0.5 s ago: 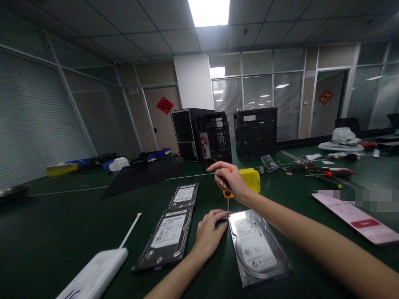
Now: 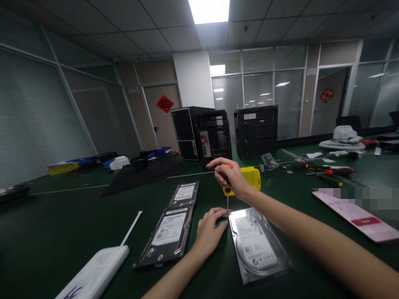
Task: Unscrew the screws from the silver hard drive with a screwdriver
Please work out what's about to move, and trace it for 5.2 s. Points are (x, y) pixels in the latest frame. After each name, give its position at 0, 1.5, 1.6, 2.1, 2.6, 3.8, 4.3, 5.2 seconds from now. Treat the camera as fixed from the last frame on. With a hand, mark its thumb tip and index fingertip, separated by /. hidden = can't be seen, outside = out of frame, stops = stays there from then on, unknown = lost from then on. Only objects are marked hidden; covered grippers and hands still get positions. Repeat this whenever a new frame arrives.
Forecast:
right hand: (218, 172)/(209, 168) (216, 170)/(209, 167) (216, 170)/(209, 166) (217, 171)/(214, 171) (225, 167)/(224, 168) (215, 169)/(216, 173) (222, 162)/(213, 172) (219, 168)/(219, 169)

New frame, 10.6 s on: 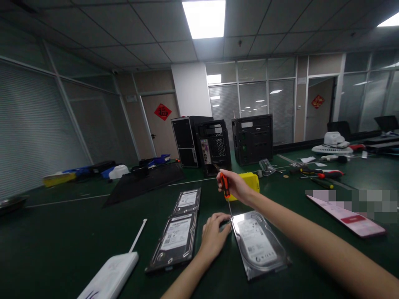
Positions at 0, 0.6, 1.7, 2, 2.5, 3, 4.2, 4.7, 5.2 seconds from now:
right hand: (224, 171)/(219, 178) (227, 170)/(222, 178) (221, 176)/(217, 180) (221, 181)/(221, 179) (223, 177)/(219, 177) (221, 177)/(221, 177) (221, 176)/(225, 178) stops

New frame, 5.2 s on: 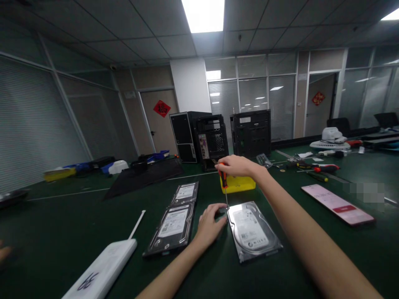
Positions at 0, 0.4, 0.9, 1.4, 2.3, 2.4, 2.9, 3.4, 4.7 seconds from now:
right hand: (216, 168)/(221, 172) (215, 174)/(222, 174) (213, 173)/(224, 172) (212, 168)/(223, 174) (215, 171)/(217, 173) (216, 169)/(218, 173) (212, 176)/(219, 177) (210, 176)/(217, 178) (212, 171)/(219, 166)

